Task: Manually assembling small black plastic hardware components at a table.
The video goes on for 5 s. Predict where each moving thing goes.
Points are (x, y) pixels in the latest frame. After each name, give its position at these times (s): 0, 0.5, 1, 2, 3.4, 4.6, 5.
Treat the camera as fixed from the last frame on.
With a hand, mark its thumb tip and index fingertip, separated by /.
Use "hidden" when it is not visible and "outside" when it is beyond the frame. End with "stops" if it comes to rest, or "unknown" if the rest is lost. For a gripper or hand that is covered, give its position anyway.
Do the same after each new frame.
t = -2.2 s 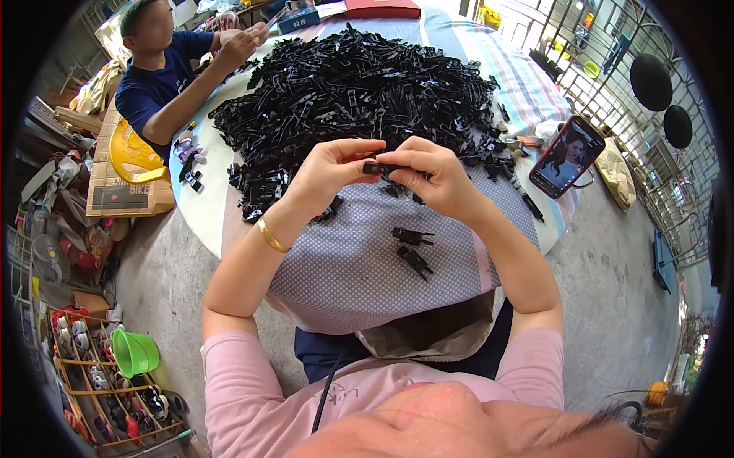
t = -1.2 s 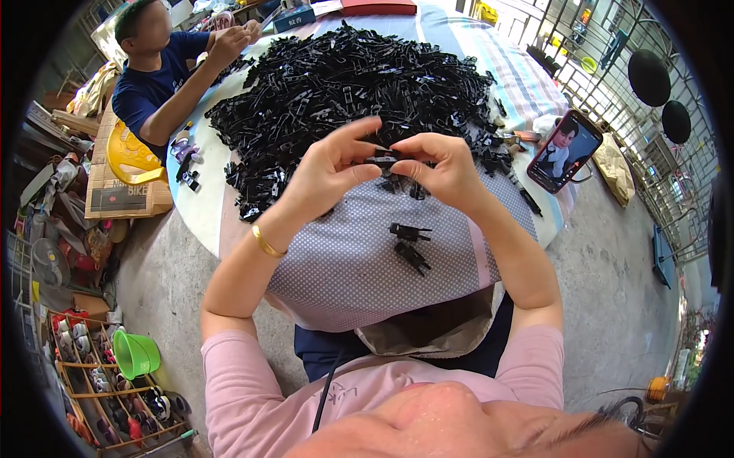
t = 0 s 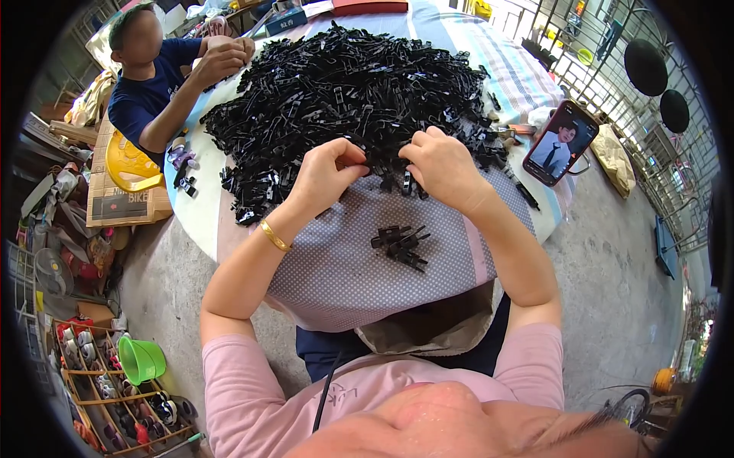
black plastic clip: (407, 177) (375, 151) (377, 152) hidden hidden hidden hidden
black plastic clip: hidden hidden hidden hidden (377, 156) (418, 201) hidden
left hand: (361, 172)/(359, 163) (356, 149)/(360, 140) (369, 163)/(370, 154) (365, 187)/(357, 171) (365, 156)/(377, 154) (350, 196)/(342, 184) (352, 167)/(348, 165)
right hand: (408, 166)/(410, 162) (391, 155)/(387, 142) (386, 159)/(381, 139) (416, 187)/(402, 176) (389, 167)/(379, 151) (428, 203)/(418, 192) (397, 176)/(384, 164)

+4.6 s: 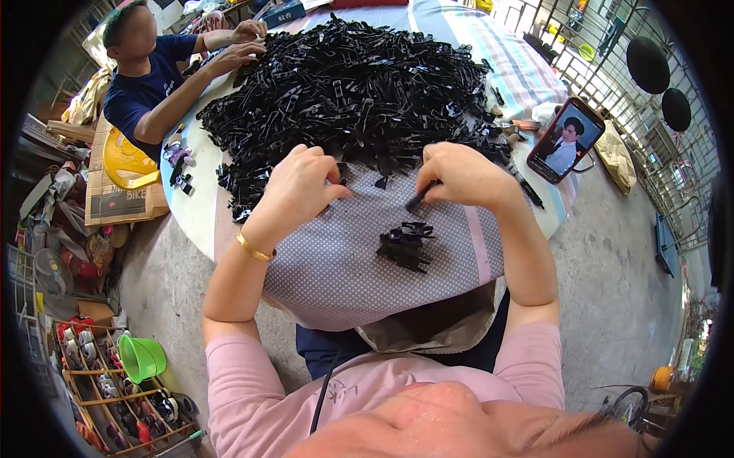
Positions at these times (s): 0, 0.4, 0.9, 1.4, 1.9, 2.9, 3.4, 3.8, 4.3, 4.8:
black plastic clip: hidden (380, 170) (371, 147) (377, 150) (398, 189) hidden hidden hidden hidden hidden
black plastic clip: hidden hidden hidden hidden hidden (376, 150) (380, 160) (380, 155) (381, 156) (413, 224)
left hand: (349, 194)/(340, 181) (350, 164)/(346, 161) (366, 161)/(367, 132) (365, 162)/(364, 136) (383, 196)/(388, 172) (350, 150)/(359, 139) (363, 166)/(366, 142) (359, 163)/(364, 134) (365, 162)/(367, 136) (398, 224)/(410, 205)
right hand: (429, 200)/(418, 189) (397, 173)/(384, 161) (382, 154)/(371, 146) (379, 161)/(380, 136) (413, 147)/(410, 146) (386, 159)/(383, 143) (383, 168)/(384, 153) (387, 167)/(387, 151) (378, 173)/(383, 149) (428, 160)/(419, 154)

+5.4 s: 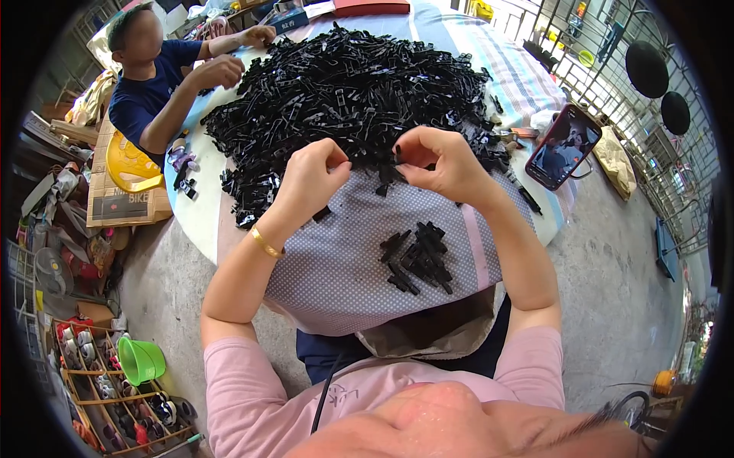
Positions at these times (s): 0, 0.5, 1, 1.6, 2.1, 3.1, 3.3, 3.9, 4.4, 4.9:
black plastic clip: (398, 157) (391, 168) (389, 170) (411, 229) hidden hidden hidden hidden hidden hidden
black plastic clip: hidden hidden hidden hidden (399, 169) (380, 164) (380, 164) (388, 163) (391, 173) hidden
left hand: (338, 166)/(338, 163) (360, 158)/(371, 166) (372, 180)/(372, 165) (323, 222)/(327, 194) (357, 167)/(370, 160) (363, 160)/(369, 150) (364, 163)/(371, 154) (369, 170)/(370, 149) (379, 182)/(382, 152) (375, 189)/(386, 177)
right hand: (401, 173)/(396, 155) (394, 178)/(386, 165) (385, 186)/(377, 153) (416, 233)/(409, 216) (404, 175)/(406, 166) (385, 162)/(383, 151) (386, 171)/(385, 158) (380, 179)/(383, 153) (401, 162)/(394, 155) (403, 169)/(400, 161)

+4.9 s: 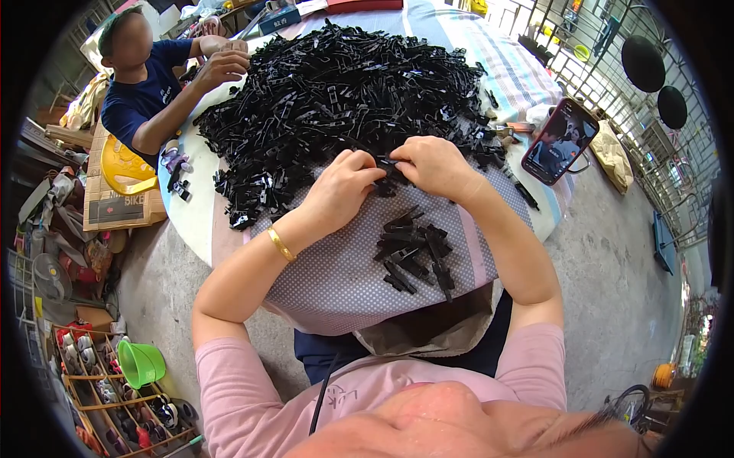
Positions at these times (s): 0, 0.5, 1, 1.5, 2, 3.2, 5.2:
black plastic clip: (388, 163) (395, 142) (378, 154) (369, 157) (373, 158) hidden hidden
black plastic clip: hidden hidden hidden hidden hidden (372, 175) (383, 142)
left hand: (369, 187)/(381, 174) (365, 164)/(367, 148) (367, 164)/(366, 149) (358, 166)/(358, 145) (357, 165)/(361, 145) (360, 160)/(370, 141) (373, 150)/(377, 123)
right hand: (398, 166)/(395, 158) (407, 160)/(395, 135) (382, 166)/(386, 151) (376, 165)/(374, 159) (377, 168)/(373, 143) (377, 179)/(383, 173) (388, 154)/(387, 127)

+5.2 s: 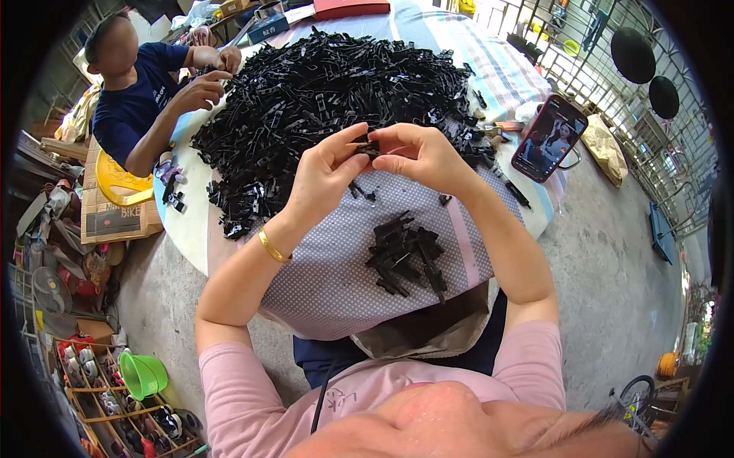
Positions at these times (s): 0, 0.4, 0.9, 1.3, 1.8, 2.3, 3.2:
black plastic clip: (370, 148) (382, 149) (409, 245) hidden hidden hidden hidden
black pen: (514, 191) (514, 191) (498, 182) (486, 175) hidden hidden (493, 167)
left hand: (361, 156)/(364, 129) (366, 161)/(369, 125) (408, 257)/(423, 248) (419, 227)/(428, 210) (382, 195)/(382, 175) (383, 191)/(394, 172) (361, 172)/(367, 162)
right hand: (376, 160)/(374, 132) (381, 165)/(383, 142) (446, 131)/(473, 135) (374, 131)/(389, 127) (443, 175)/(442, 146) (457, 166)/(457, 149) (401, 96)/(406, 95)

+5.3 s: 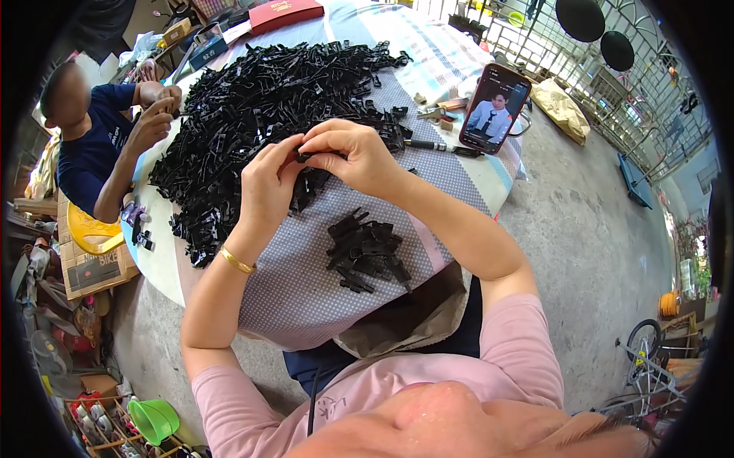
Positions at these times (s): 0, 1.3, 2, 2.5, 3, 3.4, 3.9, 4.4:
black plastic clip: (305, 155) (312, 149) (358, 203) (350, 219) stops
black plastic clip: hidden hidden hidden (338, 129) (324, 150) (326, 136) (323, 147) (316, 152)
left hand: (293, 163)/(297, 136) (306, 163)/(297, 127) (342, 211)/(348, 192) (327, 183)/(318, 175) (299, 157)/(307, 156) (302, 161)/(311, 156) (303, 160)/(308, 153) (299, 159)/(306, 149)
right hand: (308, 163)/(302, 151) (311, 161)/(308, 135) (338, 134)/(328, 137) (333, 129)/(334, 122) (328, 145)/(324, 142) (326, 150)/(319, 121) (322, 149)/(326, 133) (324, 147)/(327, 137)

